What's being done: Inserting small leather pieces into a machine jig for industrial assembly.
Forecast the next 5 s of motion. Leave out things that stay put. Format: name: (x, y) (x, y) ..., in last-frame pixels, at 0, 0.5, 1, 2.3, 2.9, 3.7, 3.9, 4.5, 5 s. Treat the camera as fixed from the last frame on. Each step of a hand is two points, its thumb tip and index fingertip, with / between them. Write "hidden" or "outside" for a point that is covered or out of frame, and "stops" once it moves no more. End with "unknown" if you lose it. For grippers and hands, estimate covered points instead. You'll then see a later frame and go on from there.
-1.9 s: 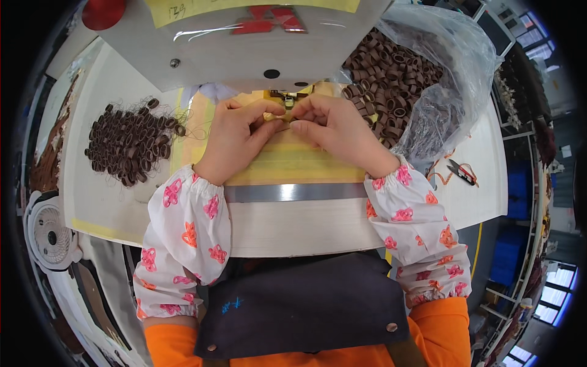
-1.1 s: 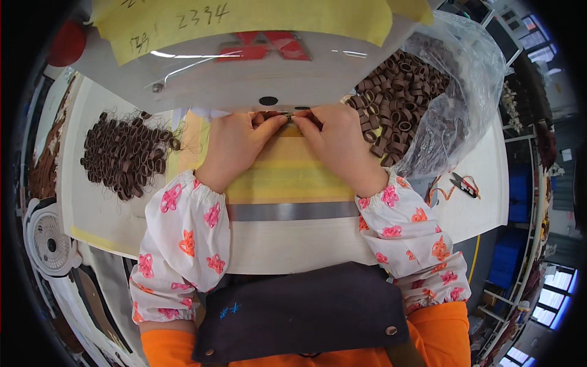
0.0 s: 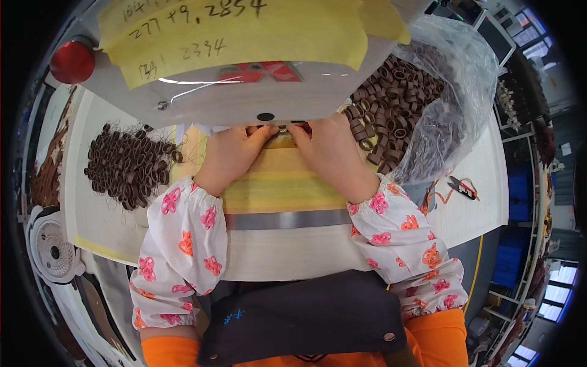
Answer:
brown leather loop: (283, 130) (284, 126) (246, 142) hidden hidden hidden (227, 132) (227, 132) hidden
brown leather loop: hidden hidden hidden hidden hidden (292, 143) (293, 143) (277, 150) (288, 133)
left hand: (274, 129)/(262, 132) (278, 127)/(267, 130) (236, 148)/(222, 160) (275, 130)/(267, 130) (270, 137)/(268, 131) (275, 144)/(274, 140) (278, 150)/(278, 142) (280, 156)/(278, 150) (281, 136)/(274, 133)
right hand: (297, 126)/(304, 123) (298, 127)/(307, 124) (321, 128)/(329, 124) (350, 119)/(351, 112) (358, 123)/(364, 112) (299, 149)/(298, 137) (296, 150)/(294, 133) (288, 162)/(282, 145) (298, 138)/(302, 131)

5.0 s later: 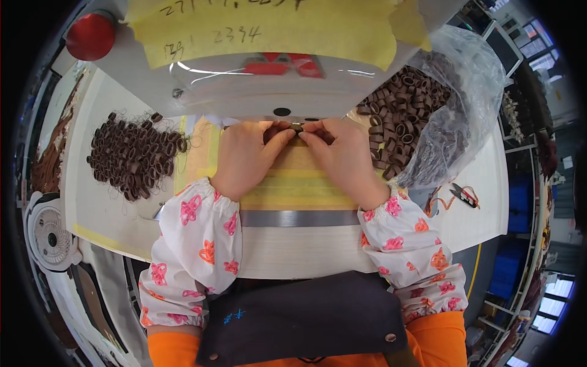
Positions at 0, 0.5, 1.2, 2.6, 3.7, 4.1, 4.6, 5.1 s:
brown leather loop: (298, 131) (298, 127) (293, 124) (195, 142) stops
brown leather loop: hidden hidden hidden (295, 205) (300, 128) stops
left hand: (292, 134)/(284, 131) (291, 126)/(280, 122) (288, 125)/(277, 122) (300, 154)/(299, 150) (293, 129)/(279, 130) (290, 126)/(285, 123) (288, 125)/(272, 129) (291, 124)/(278, 128)
right hand: (308, 137)/(313, 130) (312, 128)/(316, 126) (309, 125)/(316, 123) (294, 200)/(296, 190) (313, 128)/(316, 126) stops

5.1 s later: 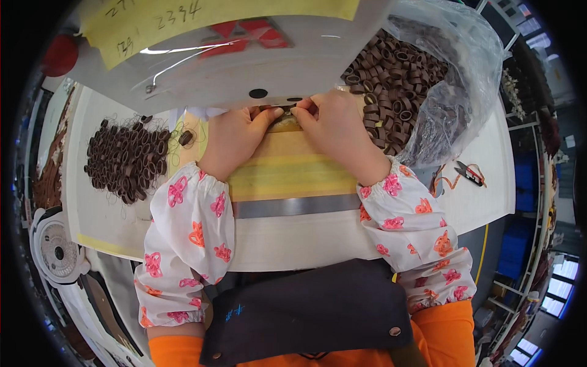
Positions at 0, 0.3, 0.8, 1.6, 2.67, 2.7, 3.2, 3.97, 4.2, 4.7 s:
brown leather loop: (287, 111) (284, 107) (211, 140) (169, 161) stops
brown leather loop: hidden hidden hidden (307, 123) (282, 143) (282, 142) (290, 131) (288, 112) stops
left hand: (279, 110)/(267, 115) (276, 113)/(262, 122) (191, 136)/(188, 135) (271, 126)/(272, 122) (291, 160)/(290, 143) (290, 157)/(285, 141) (289, 138)/(279, 133) (280, 113)/(273, 111) (278, 114)/(271, 106) (282, 112)/(270, 112)
right hand: (300, 110)/(308, 110) (296, 110)/(304, 109) (351, 86)/(351, 79) (310, 129)/(315, 115) (290, 145)/(288, 130) (292, 145)/(290, 130) (294, 138)/(294, 124) (301, 110)/(303, 107) stops

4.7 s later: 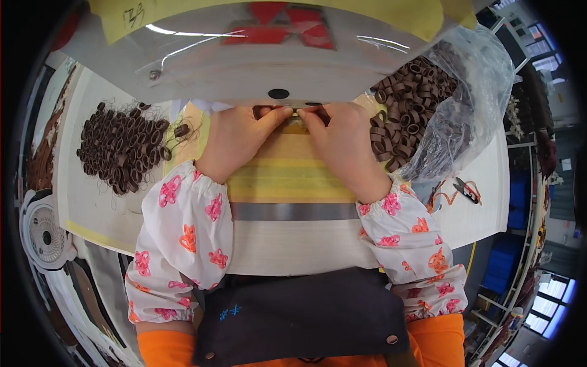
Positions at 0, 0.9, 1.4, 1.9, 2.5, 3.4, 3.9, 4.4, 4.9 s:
brown leather loop: (295, 112) (291, 110) (292, 108) (251, 121) (191, 145) stops
brown leather loop: hidden hidden hidden hidden (303, 137) (294, 117) (295, 118) (291, 116) (292, 114)
left hand: (290, 112)/(276, 111) (283, 109)/(270, 111) (282, 109)/(268, 112) (286, 153)/(291, 149) (284, 134)/(285, 125) (283, 115)/(267, 128) (285, 112)/(275, 112) (283, 111)/(269, 116) (288, 110)/(270, 120)
right hand: (307, 112)/(314, 110) (308, 110)/(313, 110) (306, 109)/(312, 110) (297, 125)/(306, 122) (303, 148)/(310, 145) (310, 114)/(314, 110) stops

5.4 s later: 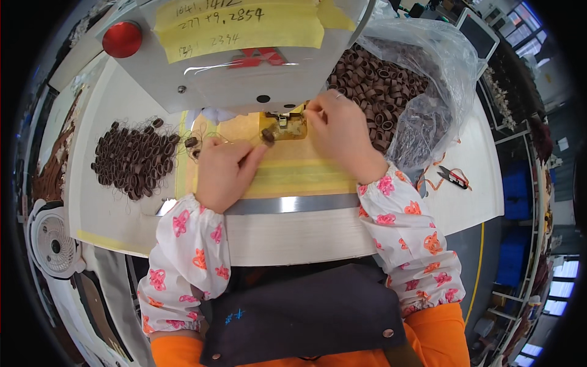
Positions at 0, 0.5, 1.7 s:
brown leather loop: (268, 137) (221, 141) (221, 141)
left hand: (255, 148)/(242, 158) (209, 144)/(206, 132) (275, 137)/(274, 137)
right hand: (311, 113)/(316, 110) (342, 78)/(341, 73) (308, 132)/(303, 118)

